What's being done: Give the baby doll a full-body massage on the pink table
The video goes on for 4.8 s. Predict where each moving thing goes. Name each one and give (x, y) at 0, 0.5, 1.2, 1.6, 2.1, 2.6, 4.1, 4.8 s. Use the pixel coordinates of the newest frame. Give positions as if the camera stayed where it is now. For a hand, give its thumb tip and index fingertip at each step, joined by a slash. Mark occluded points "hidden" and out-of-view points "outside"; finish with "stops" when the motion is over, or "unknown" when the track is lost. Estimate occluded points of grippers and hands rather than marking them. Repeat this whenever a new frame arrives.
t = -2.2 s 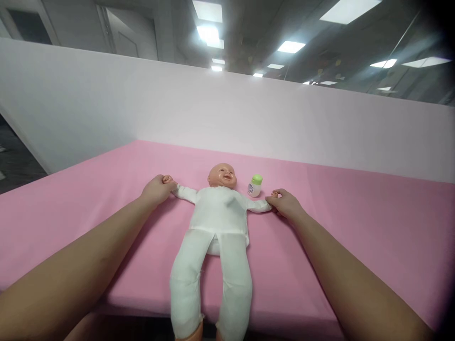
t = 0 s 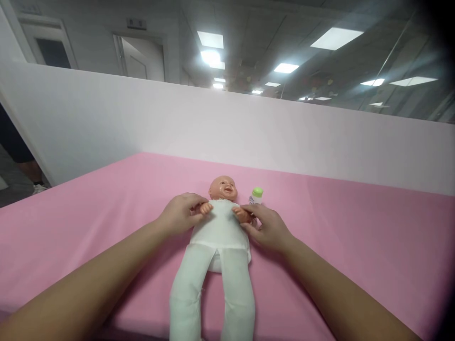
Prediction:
left hand: (207, 212)/(209, 207) (204, 205)/(206, 202) (176, 195)/(171, 188) (201, 201)/(202, 188) (209, 212)/(213, 208) (174, 196)/(171, 197) unknown
right hand: (246, 223)/(240, 208) (253, 211)/(251, 198) (270, 207)/(274, 200) (260, 207)/(266, 185) (244, 225)/(237, 216) (271, 210)/(275, 202) (270, 210)/(270, 202) (267, 205)/(268, 204)

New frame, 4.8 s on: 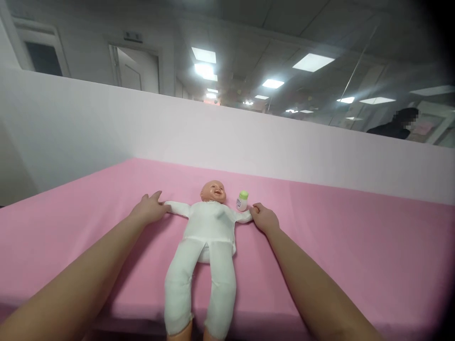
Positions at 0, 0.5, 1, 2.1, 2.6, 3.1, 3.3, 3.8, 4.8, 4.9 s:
right hand: (253, 207)/(254, 207) (253, 208)/(255, 206) (243, 206)/(254, 190) (246, 207)/(251, 194) unknown

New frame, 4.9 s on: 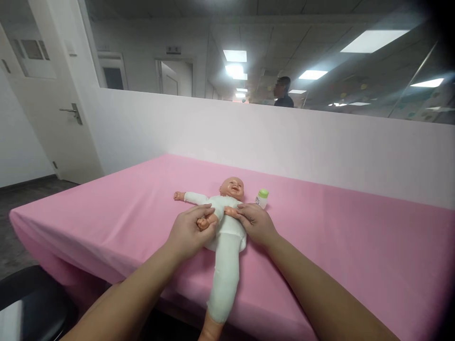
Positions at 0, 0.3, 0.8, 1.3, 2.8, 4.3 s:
left hand: (214, 222)/(215, 210) (211, 223)/(211, 210) (167, 286)/(171, 262) (178, 258)/(181, 238) (170, 290)/(174, 266) (170, 288)/(172, 265)
right hand: (238, 213)/(232, 213) (244, 208)/(242, 203) unknown

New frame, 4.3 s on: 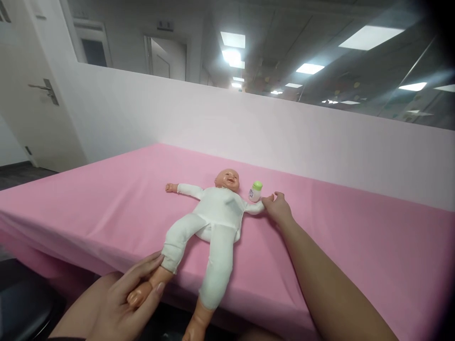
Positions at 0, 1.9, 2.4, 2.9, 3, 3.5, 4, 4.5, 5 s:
left hand: (163, 279)/(165, 256) (164, 286)/(170, 260) (195, 222)/(199, 207) (205, 214)/(207, 205) (193, 226)/(195, 211) (146, 306)/(154, 278) (189, 170)/(190, 168) (189, 187)/(183, 180) (186, 186)/(183, 177)
right hand: (265, 197)/(277, 191) (265, 201)/(268, 200) (236, 203)/(235, 194) (236, 204)/(232, 200) (243, 200)/(241, 193) (268, 199)/(280, 193) (269, 200)/(280, 194) (286, 197)/(294, 187) (253, 285)/(250, 269)

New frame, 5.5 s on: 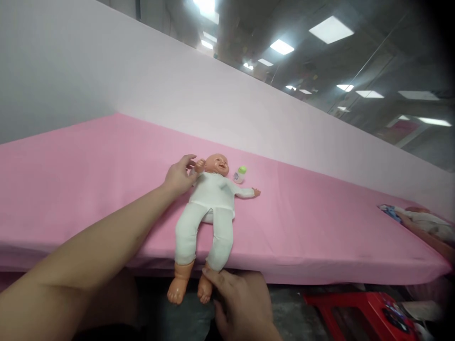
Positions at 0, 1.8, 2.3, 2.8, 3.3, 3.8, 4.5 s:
left hand: (202, 170)/(197, 157) (176, 158)/(180, 160) (213, 178)/(212, 167) (214, 184)/(217, 174) (198, 176)/(195, 169) (199, 176)/(196, 171) (204, 184)/(205, 172)
right hand: (222, 302)/(204, 271) (224, 278)/(225, 257) (217, 268)/(218, 248) (216, 207)/(215, 198) (227, 214)/(233, 205) (227, 272)/(234, 258) (231, 221)/(236, 209)

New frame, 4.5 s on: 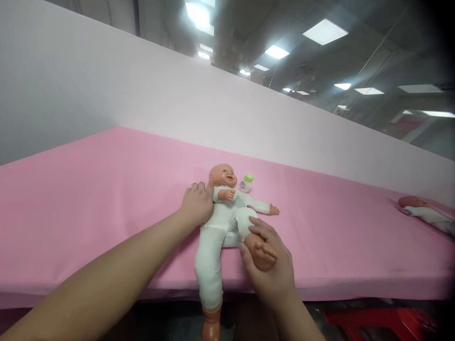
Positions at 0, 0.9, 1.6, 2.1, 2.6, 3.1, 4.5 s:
left hand: (210, 198)/(211, 185) (213, 189)/(214, 178) (225, 193)/(228, 187) (184, 172)/(187, 173) (202, 169)/(204, 165) (230, 196)/(234, 189) (205, 168)/(207, 174)
right hand: (245, 245)/(250, 230) (229, 223)/(228, 214) (229, 218)/(230, 208) (252, 256)/(258, 239) (245, 293)/(253, 276) (236, 228)/(238, 215) (246, 291)/(252, 276)

